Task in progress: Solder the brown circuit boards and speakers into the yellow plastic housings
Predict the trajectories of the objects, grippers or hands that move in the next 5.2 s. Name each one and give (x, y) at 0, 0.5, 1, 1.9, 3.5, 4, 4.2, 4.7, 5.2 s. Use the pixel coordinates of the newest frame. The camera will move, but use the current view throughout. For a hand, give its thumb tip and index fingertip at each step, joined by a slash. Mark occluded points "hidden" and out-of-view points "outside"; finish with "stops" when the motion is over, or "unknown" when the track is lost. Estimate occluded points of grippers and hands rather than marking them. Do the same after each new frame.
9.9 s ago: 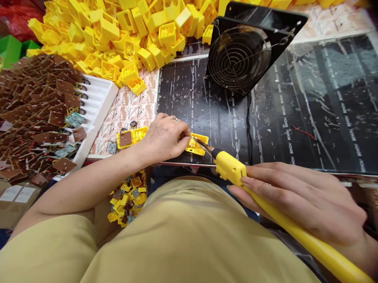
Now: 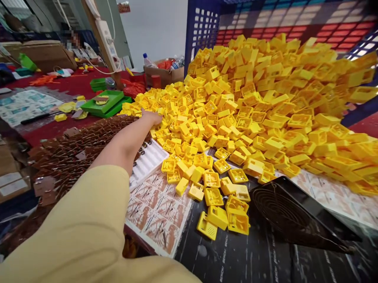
yellow soldering gun: hidden hidden outside (280, 235) hidden outside (245, 260) outside outside
yellow plastic housing: (207, 226) (207, 226) (207, 226) (196, 235) (202, 253) stops
yellow plastic housing: (239, 223) (239, 223) (239, 223) (239, 223) hidden outside stops
circuit board with speaker: hidden hidden hidden hidden (133, 159) (165, 191) (196, 252) (224, 274) outside

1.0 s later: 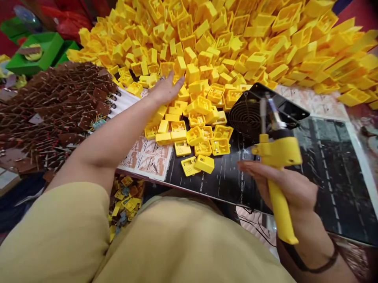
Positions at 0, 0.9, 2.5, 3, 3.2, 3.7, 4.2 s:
yellow soldering gun: (278, 153) (242, 135) hidden (230, 160) (208, 151) (237, 159) (227, 175)
yellow plastic housing: (221, 147) (221, 147) hidden (219, 178) stops
circuit board with speaker: hidden hidden (103, 117) (136, 128) (174, 164) (196, 169) (188, 179)
left hand: (181, 84)/(173, 76) (179, 168)/(179, 158) (106, 129)/(104, 125) (136, 129)/(129, 125) (170, 166)/(166, 163) (162, 155)/(161, 142) (179, 170)/(180, 168)
right hand: (240, 176)/(243, 167) (219, 162)/(222, 150) unknown

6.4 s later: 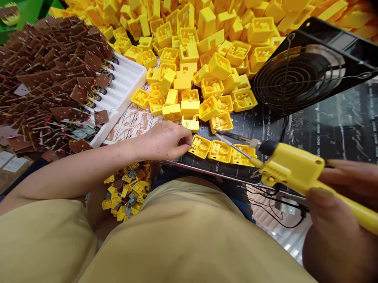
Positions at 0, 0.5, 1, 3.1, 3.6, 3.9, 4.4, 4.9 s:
yellow soldering gun: hidden hidden (250, 168) hidden hidden (300, 134) (269, 134) (298, 149)
circuit board with speaker: (101, 117) (101, 117) (101, 117) (101, 117) (77, 102) (168, 115) (187, 150) (188, 151)
left hand: (183, 146)/(185, 149) (189, 141)/(190, 142) (189, 138)/(190, 139) (135, 153)/(136, 150) (97, 108)/(98, 105) (173, 121)/(180, 118) (187, 137)/(182, 135) (194, 141)/(191, 142)

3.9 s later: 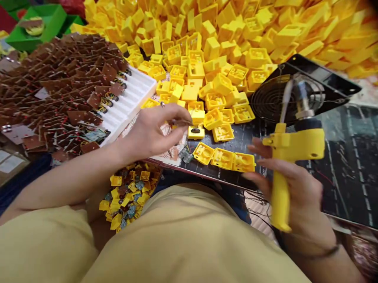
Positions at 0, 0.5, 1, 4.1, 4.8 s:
yellow soldering gun: (294, 145) (267, 144) (292, 159) (312, 155) (239, 127)
yellow plastic housing: (244, 163) (238, 163) (242, 162) (255, 163) hidden
circuit board with speaker: (179, 123) (193, 156) (194, 157) (198, 153) (195, 152)
left hand: (184, 129)/(189, 127) (195, 144)/(188, 142) (201, 147)/(197, 149) (201, 139)/(207, 138) (189, 150)/(193, 143)
right hand: (243, 172)/(253, 164) (224, 172)/(236, 155) (247, 170)/(259, 171) (274, 180)/(303, 155) (218, 154)/(220, 140)

